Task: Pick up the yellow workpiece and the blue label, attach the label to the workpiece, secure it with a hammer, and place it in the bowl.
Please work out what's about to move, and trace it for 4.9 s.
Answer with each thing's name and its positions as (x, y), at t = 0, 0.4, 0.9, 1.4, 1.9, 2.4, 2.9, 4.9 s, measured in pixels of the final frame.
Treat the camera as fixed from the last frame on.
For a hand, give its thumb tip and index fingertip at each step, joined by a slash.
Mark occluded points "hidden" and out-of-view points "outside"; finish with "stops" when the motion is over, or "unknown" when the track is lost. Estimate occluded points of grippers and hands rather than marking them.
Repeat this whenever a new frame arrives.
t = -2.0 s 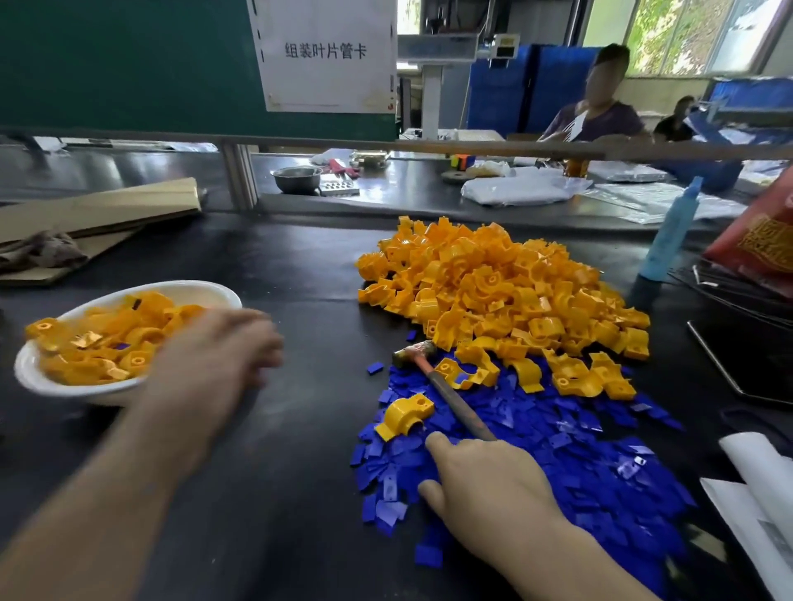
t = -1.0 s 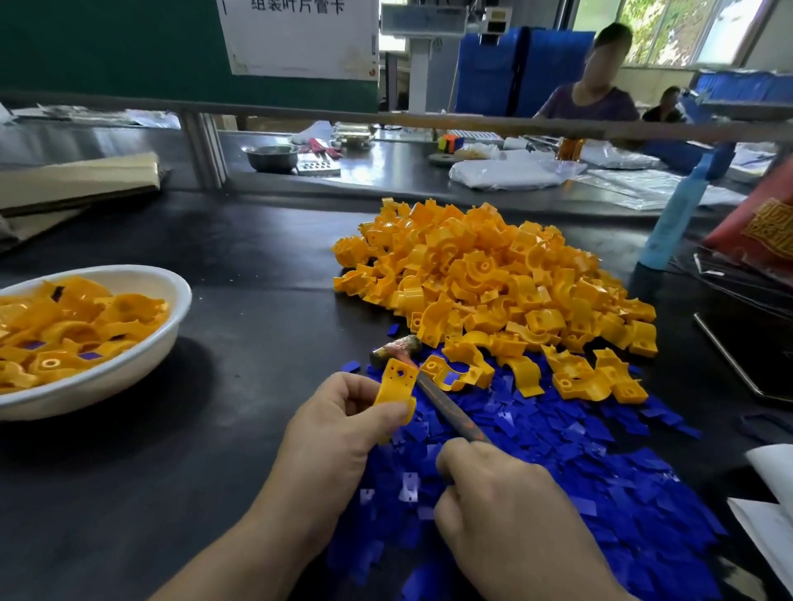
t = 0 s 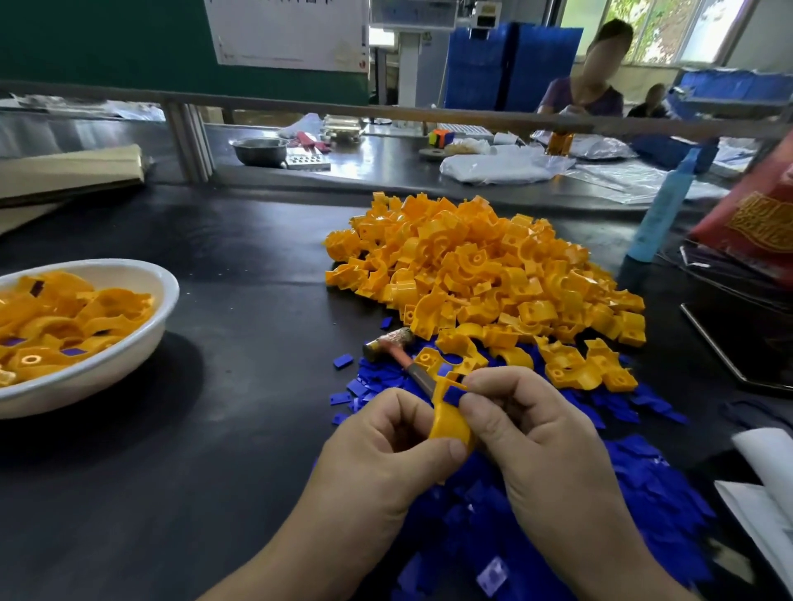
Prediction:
small hammer: (419, 375) (419, 375) (419, 375) (451, 414) (445, 375) (425, 400) (385, 437) (480, 418)
yellow plastic clamp: (447, 418) (442, 439) (421, 433) (311, 413) (295, 403) (299, 397) (298, 395) hidden
small blue label: (454, 395) (447, 404) (428, 397) (316, 408) (309, 399) (315, 388) (316, 387) hidden
left hand: (467, 460)/(449, 443) (437, 414)/(448, 398) (423, 395)/(422, 388) (307, 376)/(304, 386) (303, 403)/(291, 372) (315, 404)/(288, 373) (312, 400)/(288, 377) (259, 318)/(309, 345)
right hand: (472, 413)/(457, 384) (465, 420)/(451, 389) (451, 418)/(443, 396) (452, 434)/(453, 388) (461, 403)/(454, 396) (433, 435)/(425, 388) (405, 468)/(388, 402) (523, 369)/(562, 320)

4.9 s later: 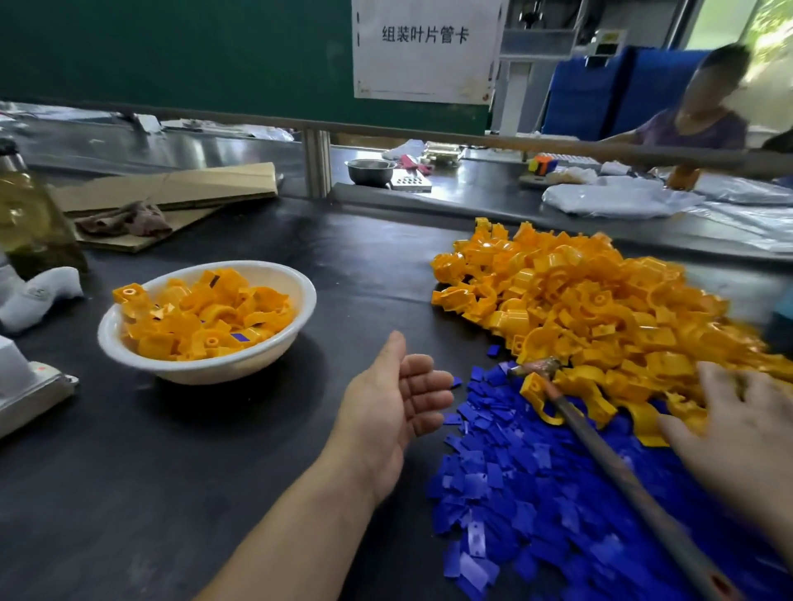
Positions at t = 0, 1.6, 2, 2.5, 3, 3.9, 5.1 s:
yellow plastic clamp: hidden (562, 428) (492, 424) (495, 436) (519, 454) (555, 483) (417, 424)
yellow plastic clamp: hidden hidden (707, 457) (696, 446) stops
small blue label: hidden hidden hidden hidden (570, 495) (561, 443) (430, 408)
left hand: (399, 333)/(437, 364) (539, 413)/(545, 407) (495, 417)/(495, 395) (502, 419)/(499, 401) (536, 440)/(522, 411) (568, 447)/(565, 429) (423, 392)/(436, 406)

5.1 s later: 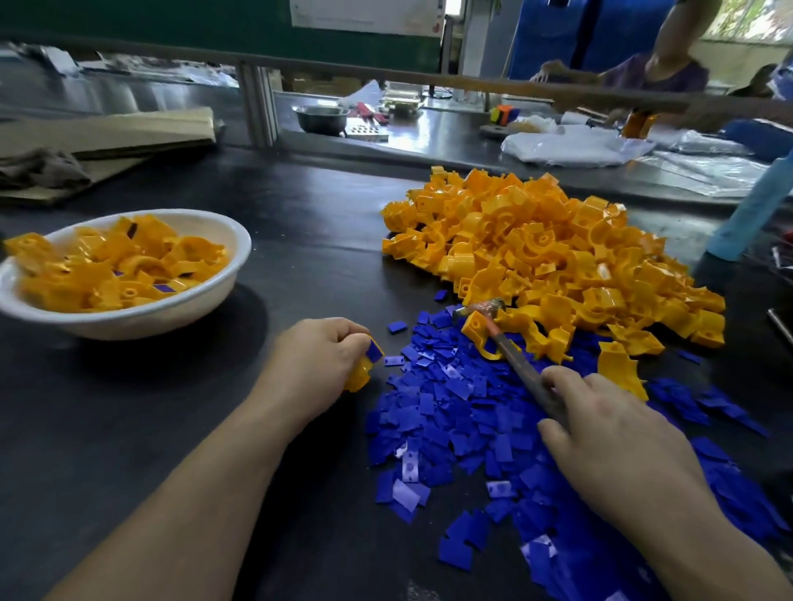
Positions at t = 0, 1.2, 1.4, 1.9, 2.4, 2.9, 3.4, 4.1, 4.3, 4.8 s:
small hammer: (535, 384) (435, 378) (430, 382) (519, 368) (532, 399) stops
yellow plastic clamp: (359, 368) (363, 357) (364, 358) (296, 263) (187, 272) stops
yellow plastic clamp: (621, 369) (621, 369) (621, 369) (621, 369) (621, 369) (611, 369) (538, 403) (449, 376) (450, 376) (467, 386)
small blue label: (374, 353) (376, 351) (376, 352) (302, 316) (211, 273) stops
left hand: (362, 335)/(376, 348) (371, 365)/(348, 345) (373, 364)/(348, 345) (277, 231)/(298, 271) (266, 239)/(335, 270) (356, 273)/(401, 313) (522, 418)/(521, 314) (466, 353)/(445, 328) (465, 351)/(440, 337) (486, 390)/(456, 348)
right hand: (527, 401)/(531, 358) (446, 408)/(441, 340) (449, 409)/(445, 354) (542, 436)/(544, 383) (588, 373)/(619, 338) (604, 372)/(593, 350) (521, 372)/(521, 364) (558, 402)/(567, 361) (554, 397)/(556, 395) (567, 385)/(556, 352)

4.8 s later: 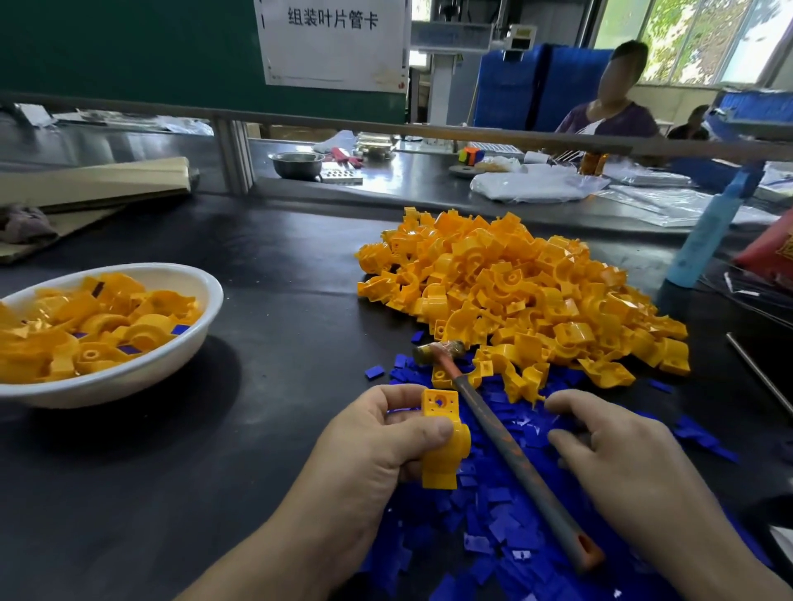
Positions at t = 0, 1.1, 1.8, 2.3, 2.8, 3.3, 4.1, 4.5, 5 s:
small hammer: (508, 449) (508, 449) (508, 449) (506, 428) (450, 418) (438, 415) (489, 413) (490, 448) (490, 448)
yellow plastic clamp: (442, 440) (473, 473) (393, 422) (354, 407) (345, 403) (347, 404) (255, 294) (102, 355) (102, 355)
small blue label: hidden (470, 428) (400, 385) (361, 401) (358, 395) (360, 395) (219, 372) (125, 357) (125, 357)
left hand: (461, 444)/(431, 395) (467, 424)/(468, 412) (383, 379)/(400, 380) (355, 389)/(343, 373) (355, 411)/(337, 381) (353, 409)/(336, 381) (229, 276)/(265, 301) (186, 289)/(255, 304) (310, 317)/(352, 347)
right hand: (544, 427)/(530, 394) (481, 425)/(467, 410) (477, 442)/(464, 399) (507, 440)/(501, 404) (467, 448)/(452, 427) (445, 443)/(442, 413) (480, 456)/(490, 417) (536, 439)/(548, 416) (486, 381)/(466, 351)

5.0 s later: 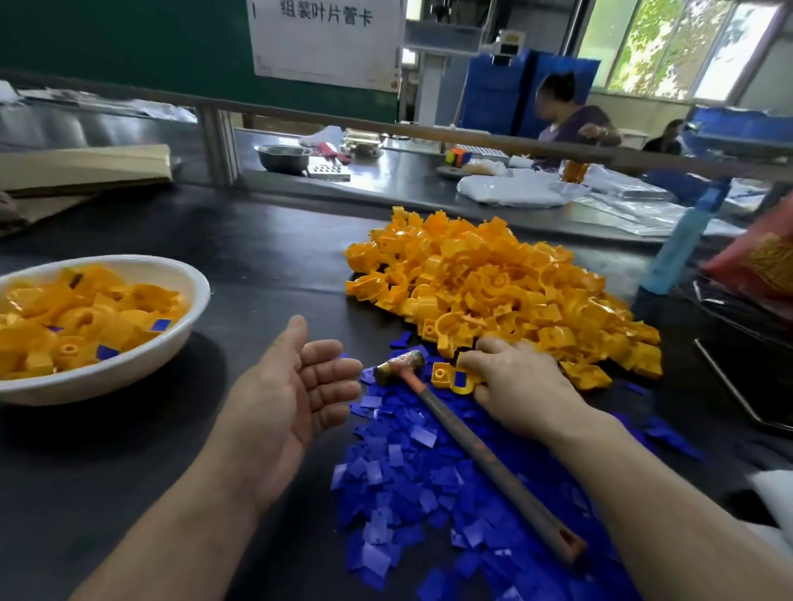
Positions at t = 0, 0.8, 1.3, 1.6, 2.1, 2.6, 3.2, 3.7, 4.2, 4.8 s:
yellow plastic clamp: (488, 384) (488, 398) (483, 418) (467, 412) (415, 382) (435, 402) (438, 403) (470, 432) (461, 469) (339, 436)
yellow plastic clamp: (452, 377) (486, 368) (443, 397) (421, 439) (420, 427) (421, 443) (435, 421) (445, 404) (479, 476) (416, 421)
small blue label: (460, 379) (502, 378) (461, 410) (468, 414) (479, 421) (489, 427) (499, 410) (482, 415) (471, 434) (354, 417)
left hand: (304, 317)/(345, 348) (452, 435)/(441, 389) (456, 430)/(451, 376) (483, 455)/(482, 392) (436, 419)/(412, 345) (453, 422)/(439, 412) (454, 432)/(441, 419) (496, 466)/(468, 452) (460, 424)/(469, 417) (346, 394)/(350, 408)
right hand: (472, 382)/(453, 352) (515, 386)/(496, 377) (467, 424)/(458, 406) (476, 470)/(425, 402) (470, 461)/(446, 408) (491, 423)/(477, 401) (495, 423)/(490, 396) (495, 423)/(487, 395) (485, 439)/(472, 410) (472, 455)/(486, 399)

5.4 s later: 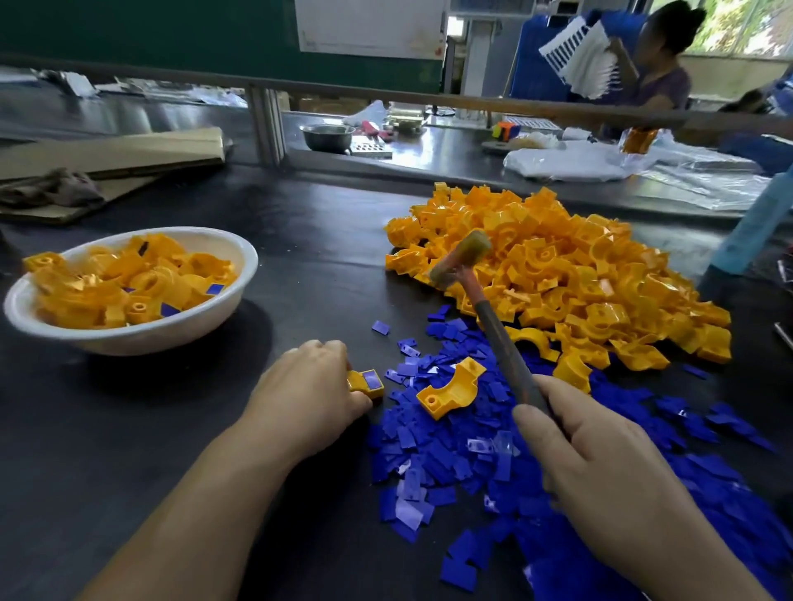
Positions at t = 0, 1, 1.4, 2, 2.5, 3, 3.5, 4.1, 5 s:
small hammer: (511, 362) (450, 426) (467, 398) (490, 362) (507, 335) stops
yellow plastic clamp: (361, 384) (362, 378) (298, 328) (217, 266) stops
yellow plastic clamp: (451, 389) (451, 389) (451, 389) (451, 389) (456, 359) (487, 398) (430, 378) (464, 404) (480, 433)
small blue label: (372, 379) hidden hidden (228, 260) stops
right hand: (516, 404)/(503, 398) (465, 447)/(459, 405) unknown

